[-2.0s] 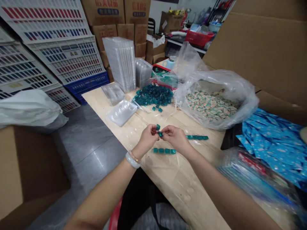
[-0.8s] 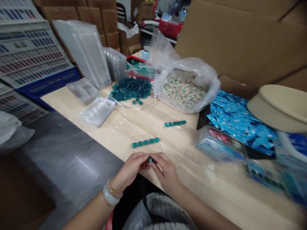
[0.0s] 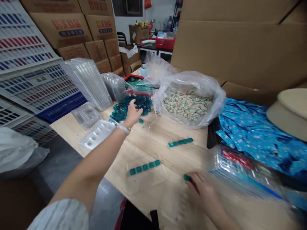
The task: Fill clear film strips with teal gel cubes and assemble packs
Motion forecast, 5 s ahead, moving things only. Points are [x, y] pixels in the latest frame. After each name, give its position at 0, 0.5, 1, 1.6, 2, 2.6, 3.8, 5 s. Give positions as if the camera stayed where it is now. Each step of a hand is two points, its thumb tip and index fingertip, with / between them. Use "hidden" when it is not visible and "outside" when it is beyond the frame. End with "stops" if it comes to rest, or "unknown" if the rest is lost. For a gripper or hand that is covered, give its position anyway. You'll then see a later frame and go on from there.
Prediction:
teal gel cube: hidden [135, 116] [122, 137] hidden hidden [136, 143] stops
teal gel cube: hidden [140, 121] [134, 124] [126, 136] [130, 131] [136, 123] [130, 145] hidden
teal gel cube: hidden hidden hidden hidden hidden [133, 125] [121, 152] [129, 144]
left hand: [142, 114]/[141, 112] [133, 116]/[137, 114] [119, 137]/[122, 133] [121, 149]/[126, 145] [129, 145]/[132, 143] [136, 126]/[139, 123] [122, 154]/[124, 146] [124, 146]/[124, 148]
right hand: [190, 183]/[186, 179] [143, 118]/[140, 118] [135, 121]/[134, 121] [128, 137]/[125, 137] [135, 144]/[132, 145] [138, 123]/[139, 123] [131, 146]/[131, 145] [130, 146]/[127, 145]

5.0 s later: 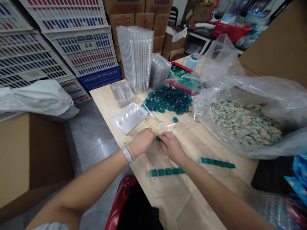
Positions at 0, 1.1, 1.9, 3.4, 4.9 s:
teal gel cube: [158, 138] [151, 138] stops
teal gel cube: hidden hidden hidden [169, 134] [163, 139]
left hand: [154, 139]/[152, 140] [157, 115]/[155, 119] [169, 109]/[170, 110] [167, 135]/[174, 133] [164, 148]/[163, 151]
right hand: [160, 141]/[156, 138] [163, 121]/[161, 122] [195, 61]/[195, 59] [173, 135]/[175, 133] [169, 142]/[168, 147]

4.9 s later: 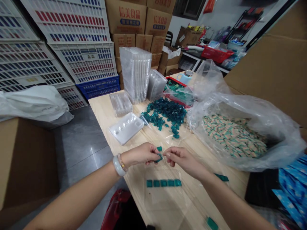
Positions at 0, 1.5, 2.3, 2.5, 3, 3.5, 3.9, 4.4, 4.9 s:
teal gel cube: [159, 150] [149, 140] [147, 141] [149, 143] [138, 149] [139, 148] stops
teal gel cube: hidden hidden hidden hidden hidden hidden hidden [140, 149] [141, 160]
left hand: [161, 160]/[159, 163] [152, 137]/[154, 138] [147, 135]/[146, 139] [147, 139]/[147, 141] [130, 158]/[133, 147] [147, 133]/[149, 134] [159, 122]/[160, 122] [131, 146]/[131, 145] [142, 157]/[143, 153]
right hand: [165, 154]/[165, 158] [185, 95]/[183, 97] [185, 94]/[185, 88] [162, 122]/[159, 121] [137, 151]/[138, 150] [161, 131]/[160, 130] [164, 131]/[161, 129] [142, 151]/[141, 149] [146, 160]/[144, 154]

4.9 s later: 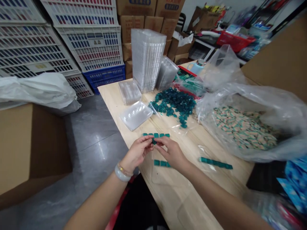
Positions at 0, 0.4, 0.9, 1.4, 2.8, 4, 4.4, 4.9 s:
teal gel cube: [154, 141] [163, 164] [216, 213] [205, 201] hidden [205, 198] stops
teal gel cube: hidden hidden hidden hidden hidden [206, 161] [229, 206] [220, 206]
left hand: [153, 140]/[153, 137] [169, 163]/[168, 160] [215, 210]/[215, 202] [201, 209]/[205, 211] [184, 107]/[183, 103] [216, 167]/[211, 166] [247, 214]/[235, 215] [210, 216]/[217, 212]
right hand: [157, 144]/[154, 139] [169, 170]/[165, 165] [227, 229]/[221, 222] [215, 211]/[209, 204] [190, 101]/[191, 97] [218, 166]/[212, 165] [240, 216]/[229, 202] [211, 217]/[204, 211]

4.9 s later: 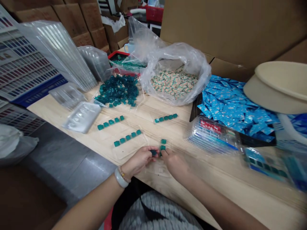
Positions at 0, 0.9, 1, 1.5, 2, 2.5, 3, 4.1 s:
teal gel cube: [163, 145] [161, 152] stops
teal gel cube: [153, 153] [148, 144] [147, 143] [134, 139] [139, 127] [161, 158] stops
left hand: [157, 156]/[161, 150] [151, 147]/[154, 140] [149, 145]/[151, 139] [133, 136]/[137, 136] [143, 126]/[146, 123] [153, 146]/[154, 146] [147, 118]/[146, 120] [125, 99]/[123, 103]
right hand: [166, 156]/[162, 156] [153, 140]/[153, 143] [150, 135]/[150, 137] [127, 32]/[129, 37] [144, 129]/[138, 125] [162, 160]/[160, 161] [167, 163]/[164, 157] [128, 100]/[126, 100]

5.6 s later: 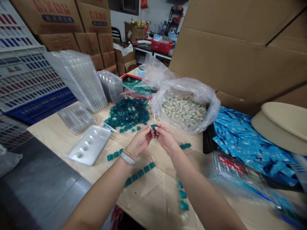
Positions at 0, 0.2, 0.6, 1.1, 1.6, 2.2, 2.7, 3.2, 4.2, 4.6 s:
teal gel cube: [154, 128] [155, 123] [154, 117] [149, 117] [147, 121] [149, 120] [145, 131] [210, 195] [230, 209] outside
left hand: [153, 126]/[153, 129] [145, 118]/[146, 121] [149, 114]/[149, 116] [150, 120]/[152, 116] [142, 119]/[143, 116] [137, 124]/[140, 123] [143, 130]/[144, 131] [192, 183]/[189, 184] [198, 226]/[200, 229] [228, 228]/[225, 216]
right hand: [155, 128]/[155, 126] [155, 122]/[155, 123] [155, 117]/[154, 116] [149, 114]/[151, 117] [145, 112]/[145, 117] [144, 114]/[143, 116] [146, 129]/[144, 126] [214, 195]/[210, 190] [232, 214]/[226, 207] outside

